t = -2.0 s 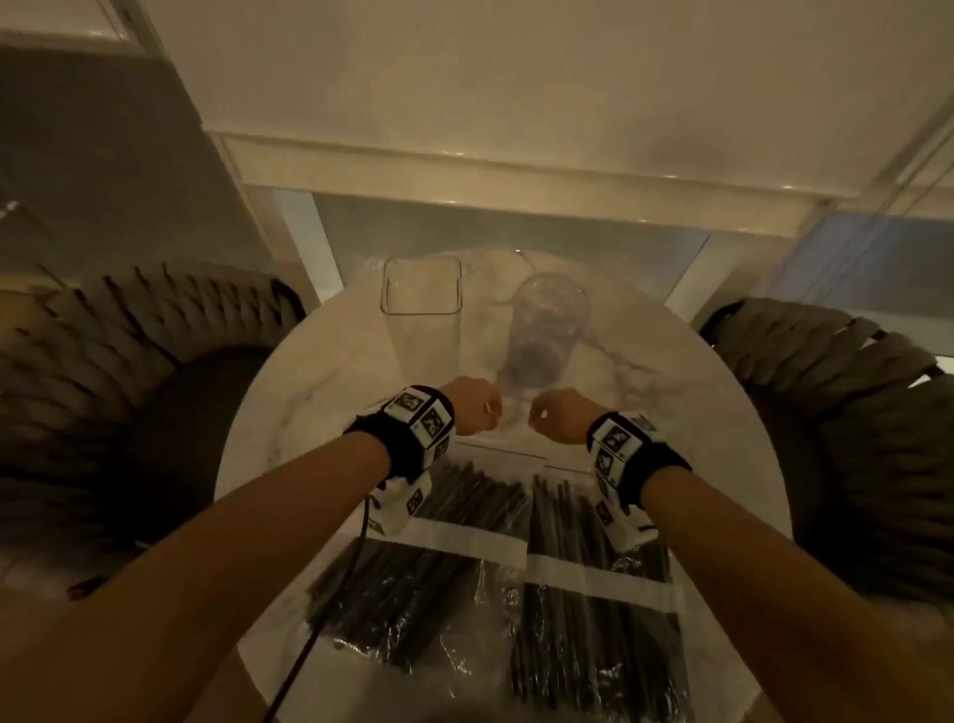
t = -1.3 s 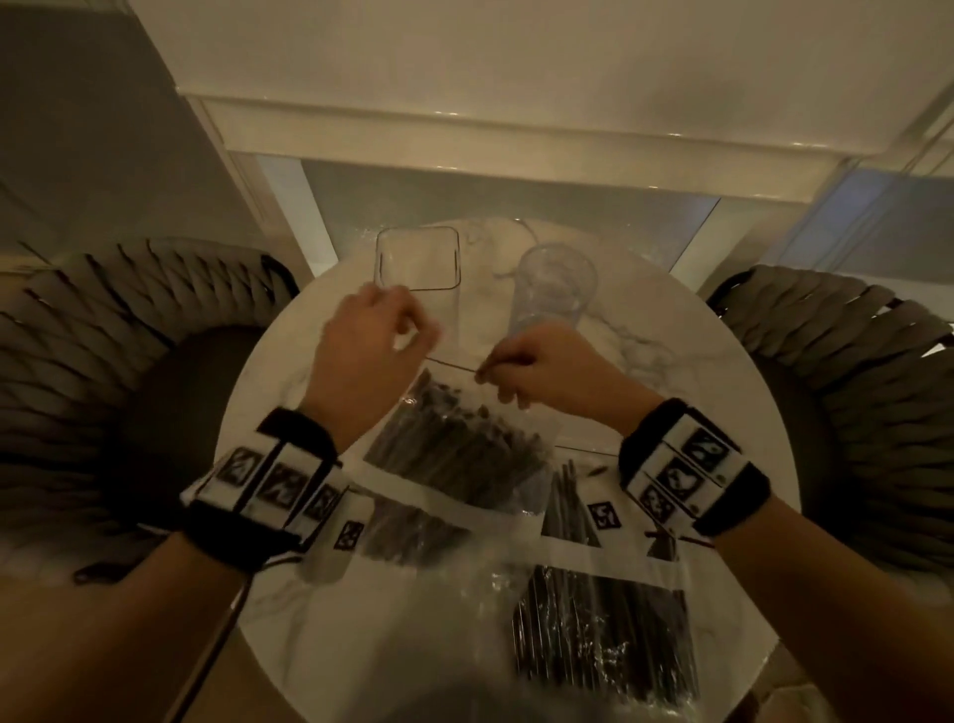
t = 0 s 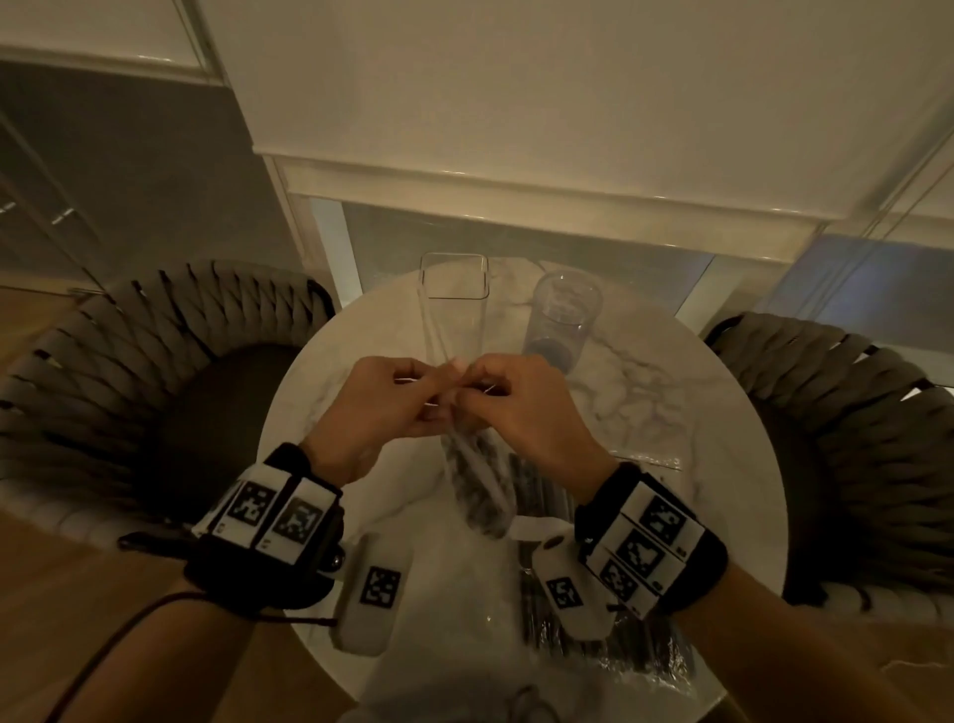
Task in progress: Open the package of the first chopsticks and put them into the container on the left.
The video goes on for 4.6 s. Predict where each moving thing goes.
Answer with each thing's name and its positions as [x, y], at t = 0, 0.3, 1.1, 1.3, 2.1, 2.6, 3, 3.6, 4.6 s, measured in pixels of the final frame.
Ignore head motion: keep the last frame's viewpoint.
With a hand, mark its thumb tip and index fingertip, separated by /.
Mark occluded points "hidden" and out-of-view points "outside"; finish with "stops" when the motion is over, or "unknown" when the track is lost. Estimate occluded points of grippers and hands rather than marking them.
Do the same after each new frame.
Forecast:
clear plastic zip bag: [470, 450] [464, 448] [461, 428] [467, 433] [470, 428] [452, 416] [456, 415] [444, 393] [448, 385]
bundle of wrapped dark chopsticks: [480, 480] [467, 478] [458, 439] [467, 440] [479, 432] [462, 404] [457, 393] [443, 374] [454, 369]
left hand: [461, 364]/[457, 387] [452, 407]/[458, 392] [368, 406]/[392, 386] [358, 405]/[371, 362] [443, 438]/[390, 366] [440, 412]/[385, 365] [449, 429]/[362, 360] [468, 434]/[369, 346] [433, 371]/[423, 333]
right hand: [455, 386]/[452, 386] [469, 379]/[464, 386] [554, 389]/[573, 394] [573, 394]/[592, 398] [525, 379]/[540, 363] [513, 367]/[536, 335] [485, 403]/[504, 353] [467, 427]/[472, 349] [500, 340]/[493, 357]

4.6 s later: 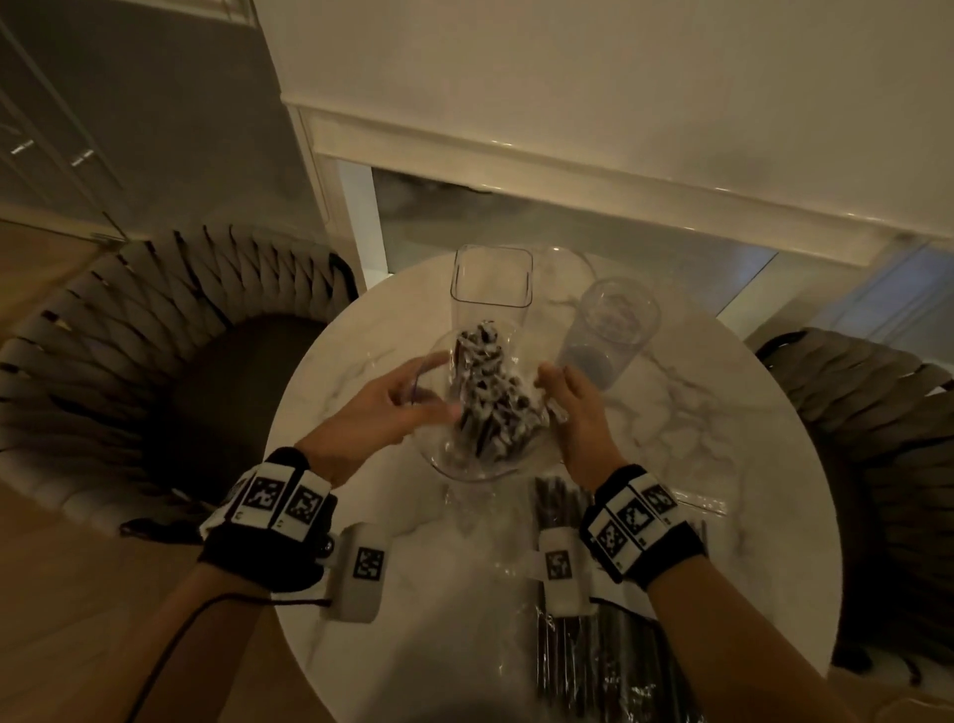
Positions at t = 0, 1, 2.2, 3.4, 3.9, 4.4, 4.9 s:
clear plastic zip bag: [480, 417] [493, 433] [489, 119] [495, 151] [485, 140] [505, 147] [501, 176]
bundle of wrapped dark chopsticks: [489, 400] [503, 419] [492, 140] [496, 168] [489, 184] [496, 198] [498, 243]
left hand: [466, 407]/[456, 352] [465, 509]/[447, 379] [486, 187]/[485, 163] [489, 207]/[487, 174] [484, 183]/[464, 118] [487, 192]/[474, 103] [471, 157]/[466, 152]
right hand: [543, 364]/[533, 382] [521, 406]/[516, 418] [547, 221]/[526, 195] [487, 212]/[509, 159] [490, 178]/[511, 150] [499, 195]/[521, 176] [523, 203]/[530, 185]

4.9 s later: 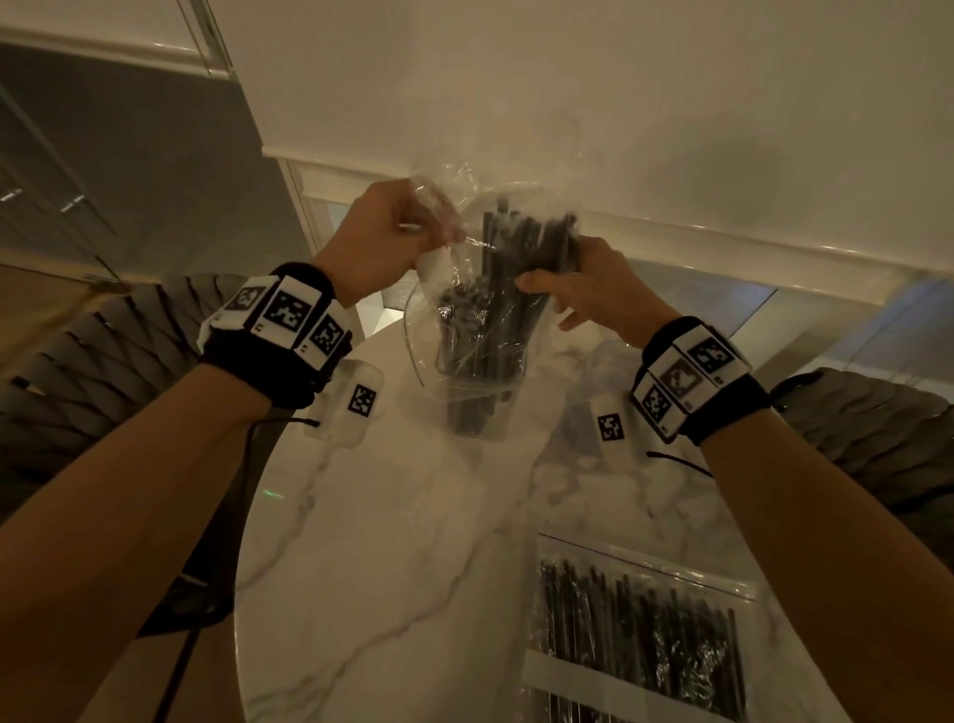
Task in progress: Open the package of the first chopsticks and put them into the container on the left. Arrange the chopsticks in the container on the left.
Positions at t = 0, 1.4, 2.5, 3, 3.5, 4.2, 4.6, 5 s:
clear plastic zip bag: [492, 253] [488, 344] [413, 603] stops
bundle of wrapped dark chopsticks: [492, 313] [475, 411] [481, 364] [491, 348] [488, 346] [491, 351] stops
left hand: [459, 230]/[453, 224] [396, 184]/[390, 209] [490, 376]/[445, 312] [467, 313]/[445, 252] [491, 354]/[467, 334] [468, 350]/[472, 326] [483, 374]/[482, 347] [465, 340]/[460, 328]
right hand: [518, 276]/[525, 252] [644, 277]/[646, 287] [517, 364]/[542, 310] [537, 304]/[539, 261] [493, 334]/[497, 315] [520, 351]/[519, 331] [488, 358]/[490, 342] [510, 325]/[511, 324]

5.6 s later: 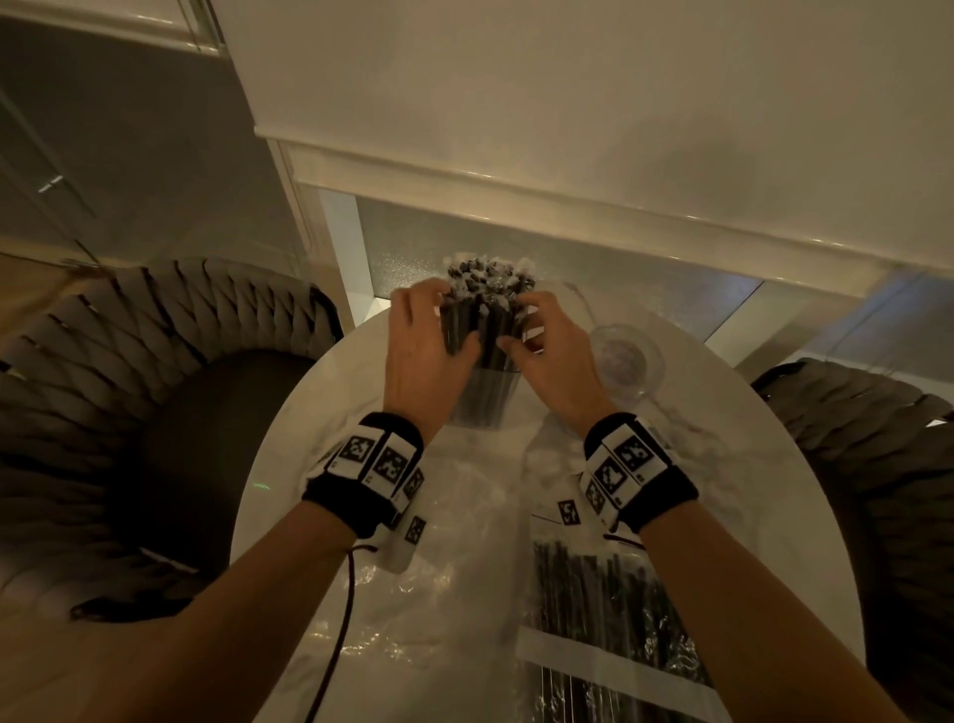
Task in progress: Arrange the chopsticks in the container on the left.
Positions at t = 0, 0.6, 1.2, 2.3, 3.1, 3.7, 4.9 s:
left hand: [476, 335]/[451, 294] [454, 312]/[459, 301] [480, 345]/[477, 335] [476, 353]/[468, 326] [474, 339]/[471, 331] [455, 316]/[459, 314] [486, 338]/[488, 289]
right hand: [502, 335]/[515, 299] [505, 310]/[500, 294] [494, 340]/[486, 340] [491, 351]/[489, 339] [486, 359]/[496, 326] [460, 332]/[467, 336] [493, 323]/[503, 303]

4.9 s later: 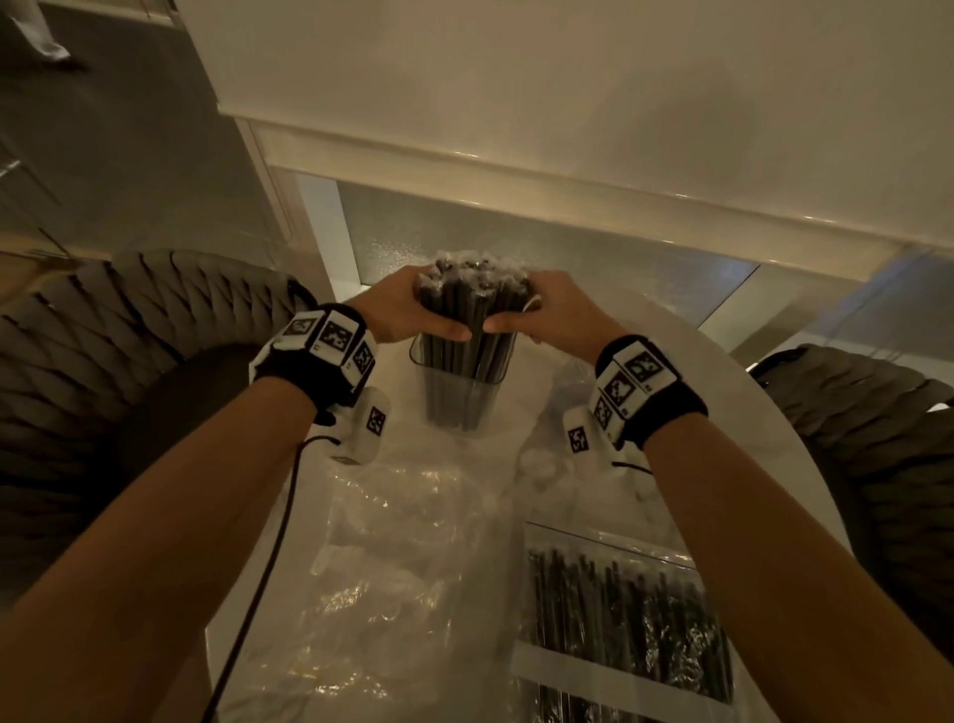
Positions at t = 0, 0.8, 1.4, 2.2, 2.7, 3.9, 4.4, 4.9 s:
left hand: [473, 339]/[475, 283] [486, 311]/[477, 251] [493, 336]/[436, 229] [441, 319]/[438, 315] [443, 341]/[427, 322] [455, 342]/[448, 324] [457, 350]/[441, 333] [479, 334]/[459, 329]
right hand: [480, 323]/[491, 299] [479, 312]/[490, 259] [494, 319]/[518, 232] [501, 319]/[502, 283] [507, 329]/[515, 292] [532, 335]/[529, 292] [485, 310]/[503, 318] [486, 334]/[496, 327]

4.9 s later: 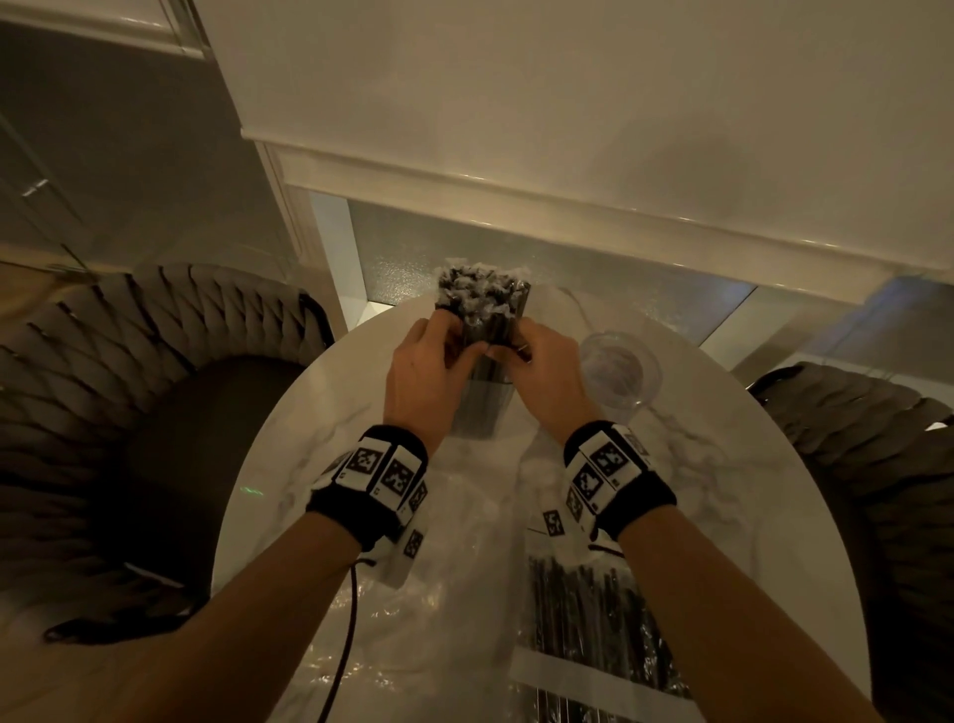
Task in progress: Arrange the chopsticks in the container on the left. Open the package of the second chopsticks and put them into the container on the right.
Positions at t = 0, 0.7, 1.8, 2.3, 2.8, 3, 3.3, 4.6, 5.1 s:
zip bag of dark chopsticks with white stripe: [605, 650] [605, 650] [605, 650] [605, 650] [620, 574] [603, 581] [551, 557] [594, 572] [579, 554]
left hand: [483, 342]/[464, 337] [467, 346]/[454, 348] [494, 388]/[502, 384] [583, 537]/[578, 475] [634, 468]/[634, 469] [668, 502]/[607, 521] [590, 517]/[548, 528] [618, 577]/[639, 609] [576, 564]/[569, 567]
right hand: [488, 342]/[499, 337] [492, 352]/[515, 339] [533, 409]/[543, 412] [591, 555]/[586, 551] [759, 629]/[754, 587] [662, 658]/[659, 603] [590, 717]/[579, 632] [674, 564]/[652, 599] [747, 573]/[749, 574]

